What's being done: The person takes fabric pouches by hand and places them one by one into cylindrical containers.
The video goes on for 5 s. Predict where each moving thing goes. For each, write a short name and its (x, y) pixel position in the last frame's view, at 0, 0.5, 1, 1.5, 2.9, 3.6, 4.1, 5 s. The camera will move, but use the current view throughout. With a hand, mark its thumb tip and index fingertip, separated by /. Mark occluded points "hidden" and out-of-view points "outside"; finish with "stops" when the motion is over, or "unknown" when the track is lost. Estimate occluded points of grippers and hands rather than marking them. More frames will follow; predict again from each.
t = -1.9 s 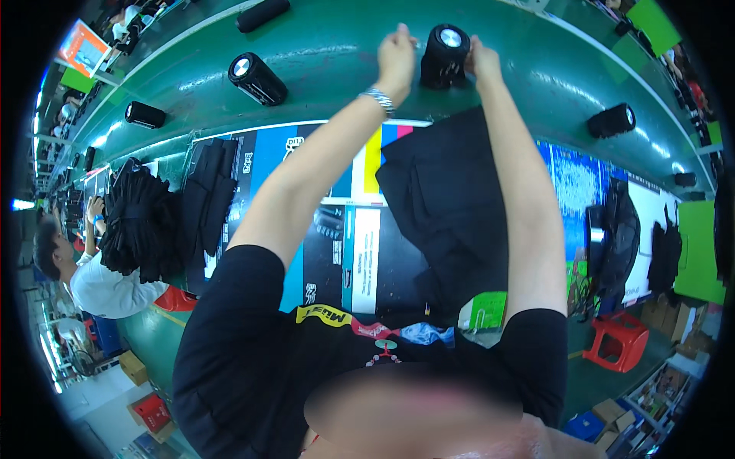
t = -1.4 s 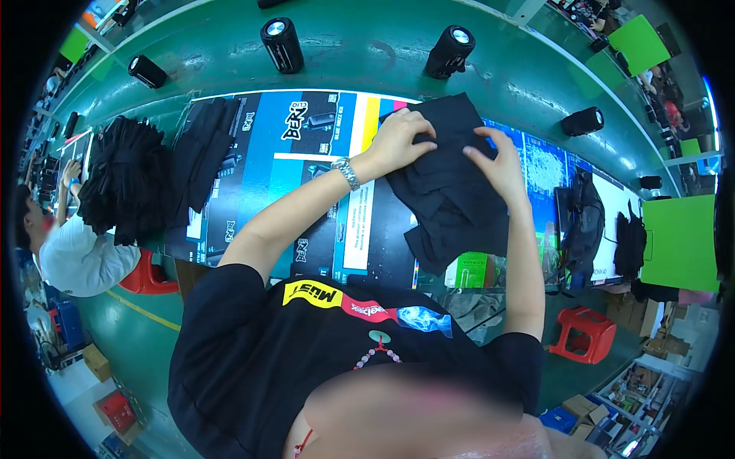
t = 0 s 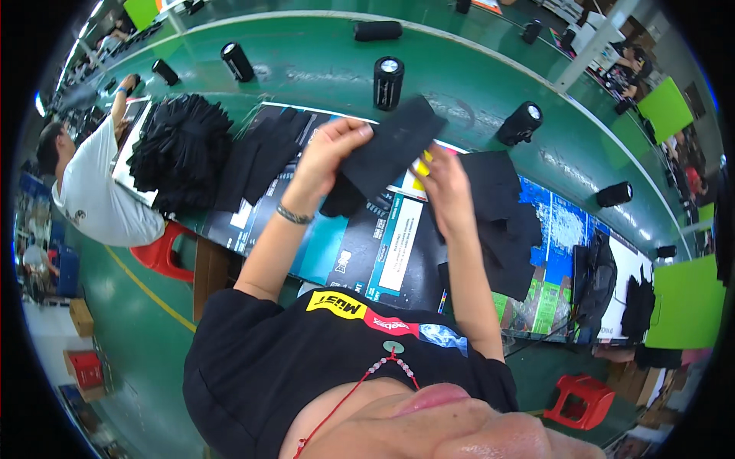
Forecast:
black cylindrical speaker: (387, 83) (387, 83) (387, 83) (387, 83) (387, 83) (468, 107) (473, 116) (455, 80)
black fabric sleeve: (390, 147) (359, 154) (382, 176) (394, 193) (449, 94) (468, 109) (466, 128) (455, 86)
black fabric sleeve: hidden (420, 203) (406, 204) (416, 184) (459, 134) (478, 147) (474, 159) (463, 150)
left hand: (359, 129)/(363, 127) (342, 110)/(361, 112) (355, 127)/(376, 130) (385, 191)/(387, 189) (442, 74)/(444, 78) (459, 89)/(458, 101) (457, 110)/(451, 101) (429, 54)/(464, 58)
right hand: (432, 160)/(430, 146) (428, 156)/(425, 152) (387, 182)/(393, 163) (391, 199)/(399, 182) (471, 88)/(471, 90) (477, 111)/(473, 116) (478, 131)/(481, 127) (478, 91)/(458, 107)

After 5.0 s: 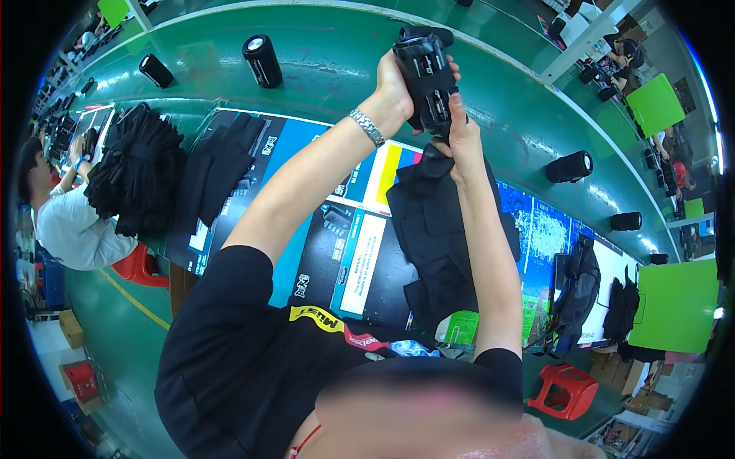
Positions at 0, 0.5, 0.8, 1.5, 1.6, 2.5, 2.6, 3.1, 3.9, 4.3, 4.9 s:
black cylindrical speaker: (427, 83) (446, 103) (453, 106) (460, 111) (462, 115) (481, 124) (482, 128) (508, 131) stops
black fabric sleeve: (430, 85) (441, 94) (458, 94) (476, 96) (479, 97) (477, 131) (478, 133) hidden hidden hidden hidden
black fabric sleeve: (436, 161) (451, 150) (458, 146) (475, 153) (496, 159) (484, 163) (483, 163) (455, 160) (352, 178) (357, 82) (382, 72)
left hand: (401, 46)/(443, 51) (394, 64)/(405, 71) (459, 72)/(456, 76) (480, 81)/(482, 76) (460, 56)/(463, 57) (468, 92)/(477, 108) (456, 88)/(462, 101) (432, 148)/(437, 146) (332, 135)/(345, 148) (335, 67)/(339, 64) (360, 59)/(362, 67)
right hand: (457, 93)/(433, 109) (438, 111)/(463, 83) (446, 107)/(473, 88) (463, 121)/(478, 110) (489, 136)/(498, 122) (494, 109)/(483, 109) (505, 109)/(489, 113) (499, 115)/(455, 114) (367, 173)/(358, 161) (380, 72)/(379, 68) (397, 66)/(392, 65)

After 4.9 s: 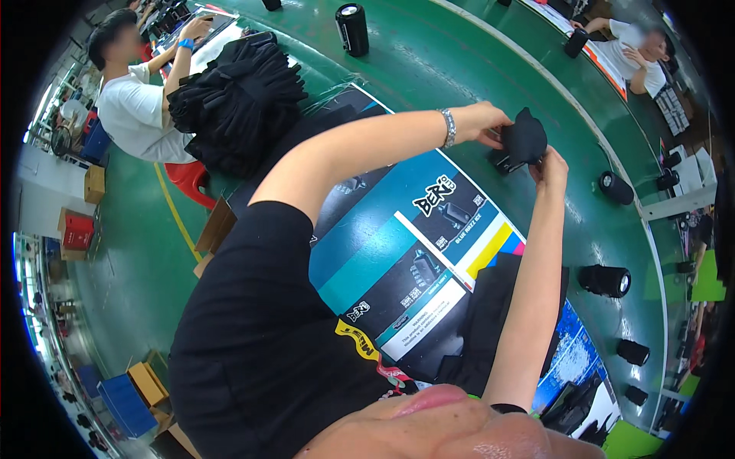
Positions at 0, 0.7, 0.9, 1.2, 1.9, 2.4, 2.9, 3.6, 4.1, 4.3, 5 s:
black cylindrical speaker: (510, 155) (523, 147) (531, 160) (542, 170) (547, 175) (543, 169) (545, 173) (567, 195) (604, 265) stops
black fabric sleeve: (524, 138) (521, 136) (519, 161) (528, 167) (546, 150) (550, 152) (562, 153) (548, 193) hidden hidden hidden
left hand: (515, 118)/(510, 124) (512, 128)/(513, 130) (515, 142)/(520, 137) (538, 121)/(548, 140) (538, 107)/(542, 110) (568, 142)/(558, 132) (562, 99)/(564, 109) (556, 144)/(560, 168) (511, 131)/(509, 128) (411, 119)/(405, 99) (407, 160)/(413, 165)
right hand: (540, 142)/(536, 138) (539, 153)/(534, 152) (537, 174)/(534, 172) (541, 174)/(537, 176) (536, 180)/(566, 166) (550, 161)/(566, 160) (605, 182)/(584, 167) (571, 175)/(562, 171) (594, 214)/(585, 214) (591, 257)/(583, 253) (434, 190)/(423, 182)

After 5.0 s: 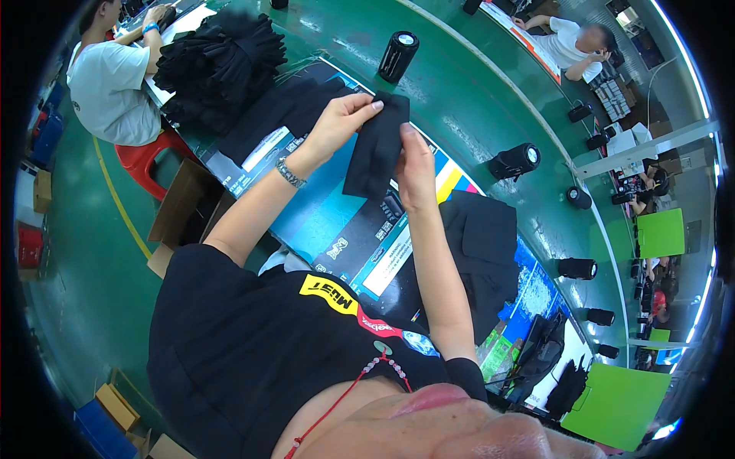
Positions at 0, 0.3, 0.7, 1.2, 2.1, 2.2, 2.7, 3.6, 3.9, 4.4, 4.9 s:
black cylindrical speaker: (397, 56) (397, 56) (397, 56) (397, 56) (397, 56) (397, 56) (445, 97) (455, 101) (468, 107) (462, 101) (477, 113)
black fabric sleeve: (377, 146) (384, 142) (399, 140) (380, 153) (431, 69) (444, 76) (443, 93) (445, 111) (460, 115) (457, 108) (484, 102)
left hand: (380, 104)/(383, 111) (391, 103)/(388, 104) (401, 111)/(407, 112) (376, 124)/(386, 128) (426, 49)/(428, 49) (432, 55)/(434, 58) (466, 65)/(460, 78) (447, 67)/(455, 78) (450, 67)/(479, 95) (433, 73)/(457, 81) (485, 83)/(484, 86)
right hand: (402, 128)/(390, 126) (417, 138)/(412, 129) (398, 145)/(408, 134) (393, 156)/(407, 149) (455, 70)/(458, 76) (463, 76)/(462, 83) (460, 93)/(456, 95) (457, 118)/(458, 123) (485, 118)/(476, 104) (489, 114)/(477, 115) (465, 113)/(493, 97)

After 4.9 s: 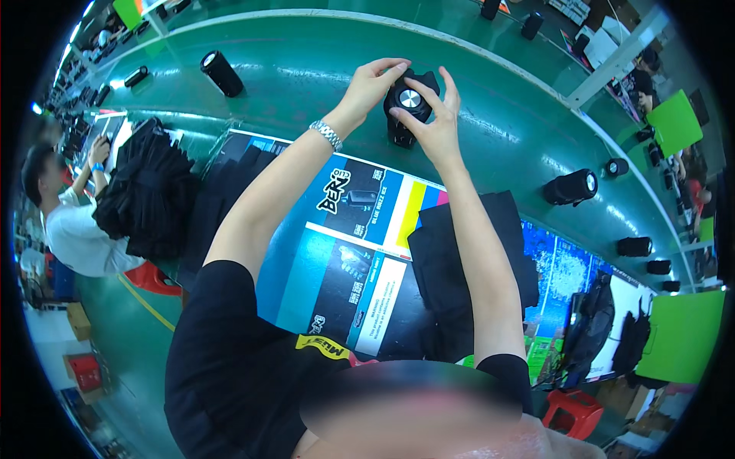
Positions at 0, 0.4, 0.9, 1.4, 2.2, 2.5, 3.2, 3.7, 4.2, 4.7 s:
black cylindrical speaker: (407, 112) (427, 116) (432, 121) (462, 135) (386, 256) stops
black fabric sleeve: (416, 90) (436, 86) (444, 91) (454, 142) hidden hidden hidden hidden hidden hidden
black fabric sleeve: hidden hidden hidden hidden (241, 177) (257, 172) (303, 200) (271, 209) (284, 228) (274, 118)
left hand: (405, 67)/(410, 68) (428, 77)/(420, 78) (401, 54)/(428, 65) (433, 94)/(448, 114) (239, 180)/(228, 173) (267, 178)/(253, 171) (279, 178)/(291, 172) (266, 194)/(261, 183) (256, 202)/(274, 195) (256, 98)/(267, 87)
right hand: (398, 114)/(422, 79) (415, 109)/(429, 97) (502, 95)/(467, 91) (469, 118)/(462, 115) (503, 112)/(499, 110) (351, 161)/(350, 158) (314, 187)/(300, 186) (268, 205)/(268, 196) (293, 196)/(286, 189) (293, 102)/(296, 98)

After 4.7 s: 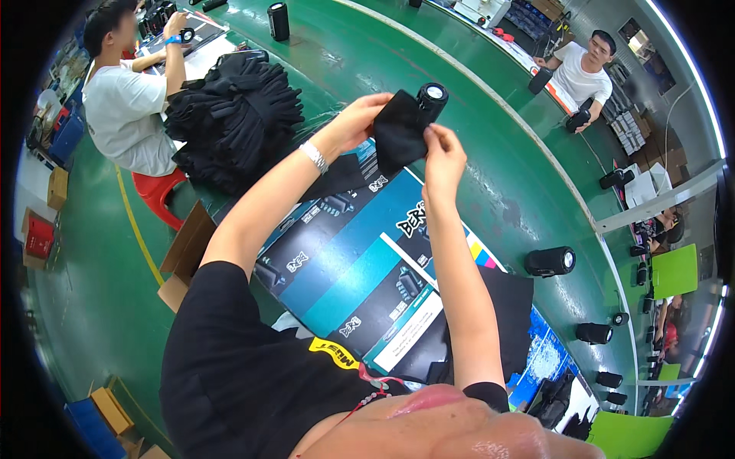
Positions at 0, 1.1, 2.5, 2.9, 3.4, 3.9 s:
black cylindrical speaker: (430, 103) (444, 142) (499, 158) (491, 168) (499, 177) (505, 180)
black fabric sleeve: (400, 132) (454, 130) (507, 143) (496, 152) (510, 155) (507, 168)
left hand: (396, 106)/(407, 103) (461, 100)/(456, 114) (448, 111)/(455, 112) (504, 147)/(499, 134) (524, 150)/(519, 144) (511, 137)/(515, 154)
right hand: (425, 130)/(425, 127) (468, 128)/(464, 128) (495, 156)/(507, 153) (483, 161)/(504, 163) (498, 171)/(507, 167) (537, 155)/(514, 150)

